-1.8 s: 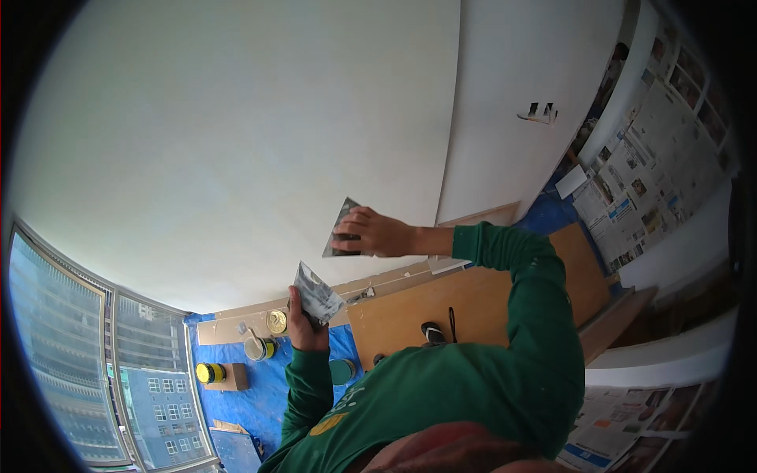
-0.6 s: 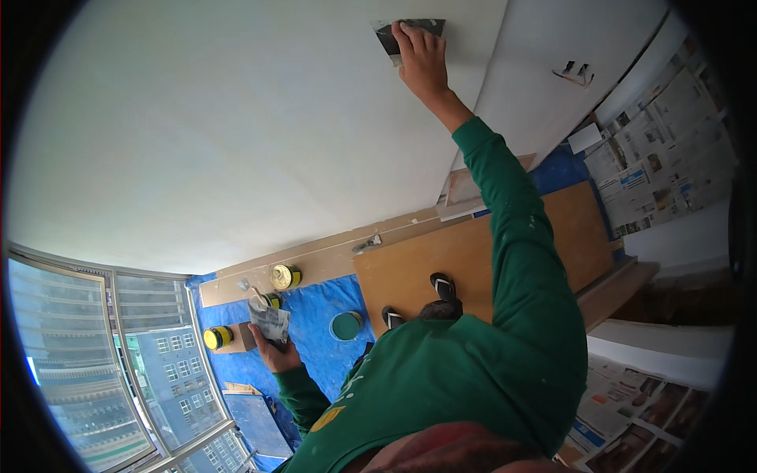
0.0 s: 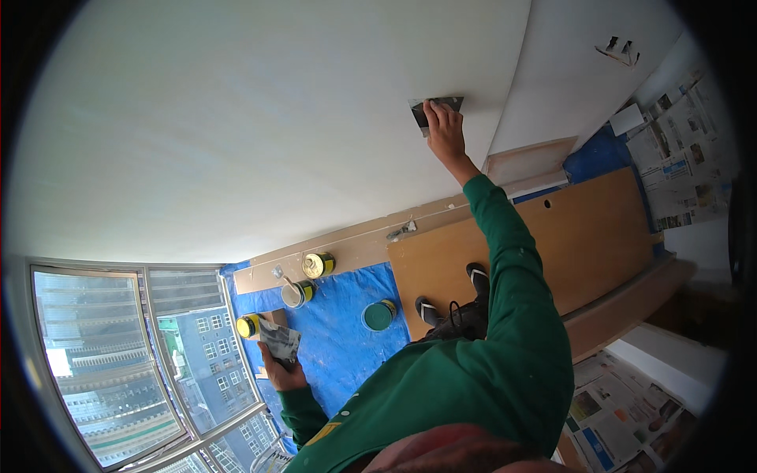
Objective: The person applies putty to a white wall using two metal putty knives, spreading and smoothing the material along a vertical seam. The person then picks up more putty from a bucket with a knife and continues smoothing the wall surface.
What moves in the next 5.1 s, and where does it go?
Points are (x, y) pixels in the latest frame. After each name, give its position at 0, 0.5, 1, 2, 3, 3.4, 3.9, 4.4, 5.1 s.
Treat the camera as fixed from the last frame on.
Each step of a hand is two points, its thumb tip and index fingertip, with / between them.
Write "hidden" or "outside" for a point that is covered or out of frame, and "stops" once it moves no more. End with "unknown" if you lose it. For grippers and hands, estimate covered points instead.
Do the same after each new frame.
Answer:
wide metal putty knife: (434, 112) (404, 165) (315, 281) (281, 314) (216, 260) (192, 279) (205, 326) (213, 367) (210, 353)
narrower metal putty knife: (279, 343) (286, 356) (310, 298) (256, 290) (207, 286) (199, 307) (204, 369) (216, 371) (223, 379)
left hand: (258, 345)/(265, 332) (265, 363)/(270, 348) (281, 311)/(294, 294) (233, 306)/(246, 289) (190, 304)/(199, 290) (190, 324)/(196, 312) (206, 364)/(206, 368) (212, 374)/(213, 369) (215, 382)/(223, 379)
right hand: (433, 122)/(426, 102) (413, 177)/(408, 161) (340, 288)/(324, 265) (274, 307)/(275, 320) (221, 252)/(217, 262) (197, 274)/(195, 270) (198, 315)/(199, 318) (204, 356)/(205, 355) (205, 348)/(204, 342)

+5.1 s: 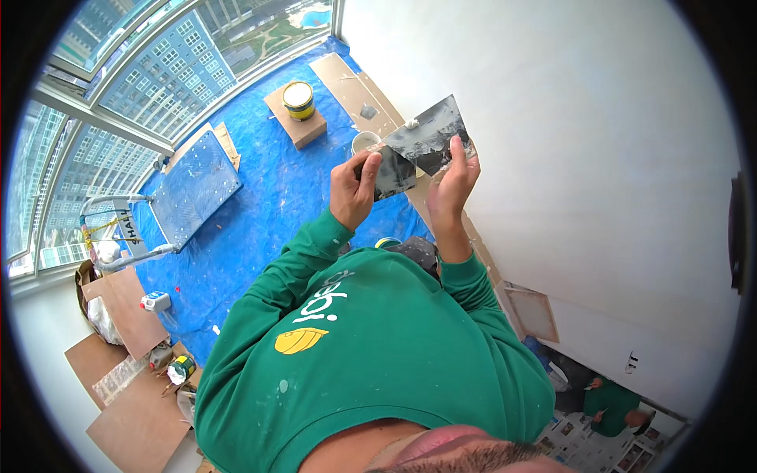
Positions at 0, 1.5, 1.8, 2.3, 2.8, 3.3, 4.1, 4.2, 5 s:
wide metal putty knife: (433, 137) (374, 144) (377, 157) (341, 158) (325, 168) (325, 169) (332, 153) (338, 147) (353, 126)
narrower metal putty knife: (392, 173) (358, 194) (370, 186) (353, 156) (339, 168) (340, 169) (348, 157) (353, 151) (363, 134)
putty-coated wooden stirring stick: (385, 142) (385, 142) (385, 142) (376, 145) (375, 151) (382, 147) (404, 141) (407, 138) (398, 135)
left hand: (373, 154)/(376, 164) (342, 191)/(347, 196) (355, 186)/(364, 186) (339, 158)/(346, 160) (324, 168)/(332, 173) (327, 168)/(335, 175) (337, 150)/(340, 163) (342, 143)/(344, 156) (346, 128)/(356, 136)
right hand: (462, 140)/(455, 128) (379, 148)/(377, 147) (382, 152)/(381, 152) (383, 147)/(382, 139) (387, 157)/(389, 153) (390, 151)/(393, 152) (427, 140)/(424, 146) (433, 136)/(431, 143) (439, 150)/(429, 137)

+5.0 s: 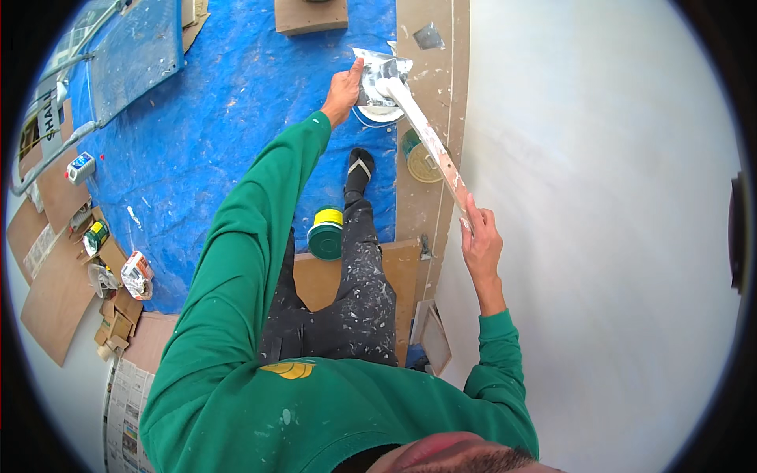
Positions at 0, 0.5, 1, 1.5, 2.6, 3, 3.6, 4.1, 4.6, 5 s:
wide metal putty knife: (373, 61) (382, 58) (361, 52) (347, 47) outside outside (445, 449) outside outside outside
narrower metal putty knife: (381, 84) (388, 84) (372, 77) (355, 73) (492, 443) outside outside outside outside outside
putty-coated wooden stirring stick: (431, 142) (434, 141) (437, 158) (402, 121) hidden hidden hidden hidden hidden hidden
left hand: (358, 59)/(367, 80) (367, 58)/(377, 78) (349, 54)/(356, 76) (327, 47)/(344, 66) outside/(520, 428) outside outside/(536, 470) outside/(531, 472) outside outside
right hand: (466, 222)/(471, 195) (465, 228)/(472, 203) (462, 244)/(472, 222) (416, 147)/(425, 134) outside/(512, 466) outside (437, 455)/(446, 450) outside outside outside

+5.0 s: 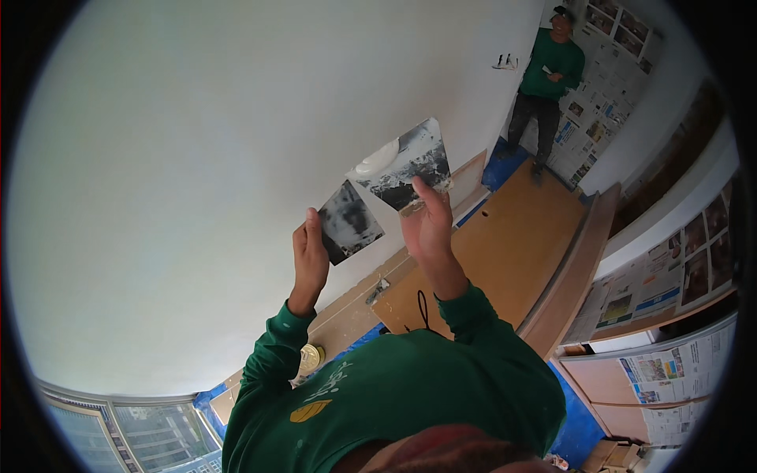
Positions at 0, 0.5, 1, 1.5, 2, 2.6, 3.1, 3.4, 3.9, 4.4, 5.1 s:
wide metal putty knife: (407, 167) (375, 190) (379, 186) (368, 142) outside outside (415, 51) (420, 23) outside (415, 54) (403, 155)
narrower metal putty knife: (348, 222) (338, 208) (287, 195) (311, 200) (295, 285) (291, 298) (285, 292) (291, 279) (303, 275) (303, 271) (310, 271)
left hand: (310, 208)/(335, 220) (310, 189)/(343, 178) (268, 230)/(275, 191) (299, 221)/(302, 204) (276, 293)/(285, 285) (274, 305)/(282, 296) (268, 299)/(278, 291) (272, 287)/(282, 278) (285, 279)/(296, 272) (284, 272)/(295, 266) (289, 271)/(302, 265)
right hand: (417, 181)/(414, 159) (396, 213)/(368, 203) (400, 159)/(387, 160) (388, 117)/(379, 122) outside outside (427, 59)/(416, 38) outside outside (419, 69)/(411, 47) (405, 169)/(400, 147)

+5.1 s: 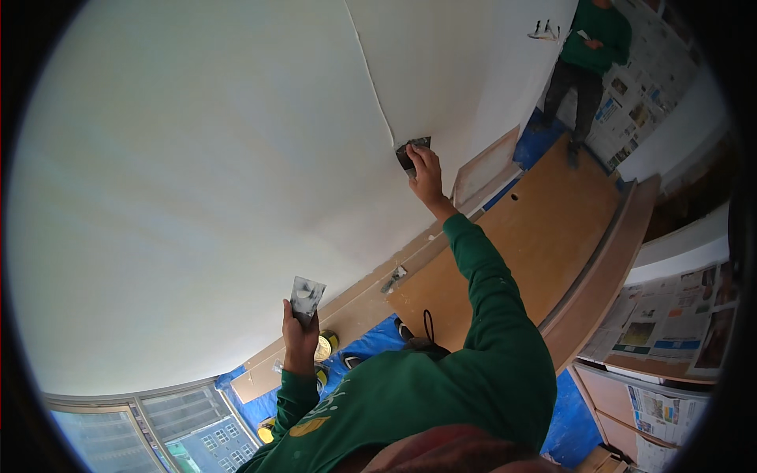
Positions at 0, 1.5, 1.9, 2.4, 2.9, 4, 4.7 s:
wide metal putty knife: (413, 154) (355, 240) (371, 88) outside outside (390, 165) (413, 246)
narrower metal putty knife: (306, 298) (319, 231) (310, 248) (289, 307) (288, 301) (296, 300) (369, 226)
left hand: (284, 299)/(298, 291) (298, 299)/(305, 229) (313, 276)/(307, 246) (279, 319)/(283, 304) (274, 308)/(282, 300) (274, 303)/(289, 306) (329, 216)/(363, 212)
right hand: (416, 170)/(408, 146) (389, 218)/(377, 216) (398, 65)/(380, 59) unknown

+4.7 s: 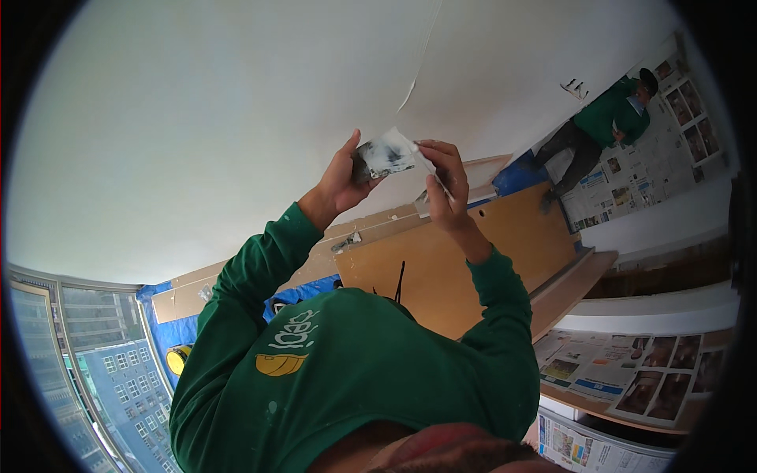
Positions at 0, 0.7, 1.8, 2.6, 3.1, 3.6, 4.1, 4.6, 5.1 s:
wide metal putty knife: (434, 173) (426, 79) outside (419, 120) (400, 136) (347, 170) (367, 176) (365, 141) (394, 111)
narrower metal putty knife: (383, 156) (332, 151) (241, 207) (242, 214) (298, 178) (319, 144) (301, 142) (257, 135) (306, 172)
left hand: (353, 133)/(382, 143) (297, 127)/(335, 127) (222, 200)/(235, 198) (219, 207)/(234, 205) (270, 167)/(292, 160) (276, 137)/(308, 133) (255, 130)/(298, 127) (203, 142)/(240, 152) (262, 151)/(290, 161)
right hand: (426, 177)/(417, 151) (452, 94)/(420, 78) (479, 13)/outside (411, 134)/(418, 109) (405, 145)/(403, 139) (347, 168)/(339, 151) (350, 174)/(349, 188) (388, 140)/(390, 123) (404, 141)/(412, 117)

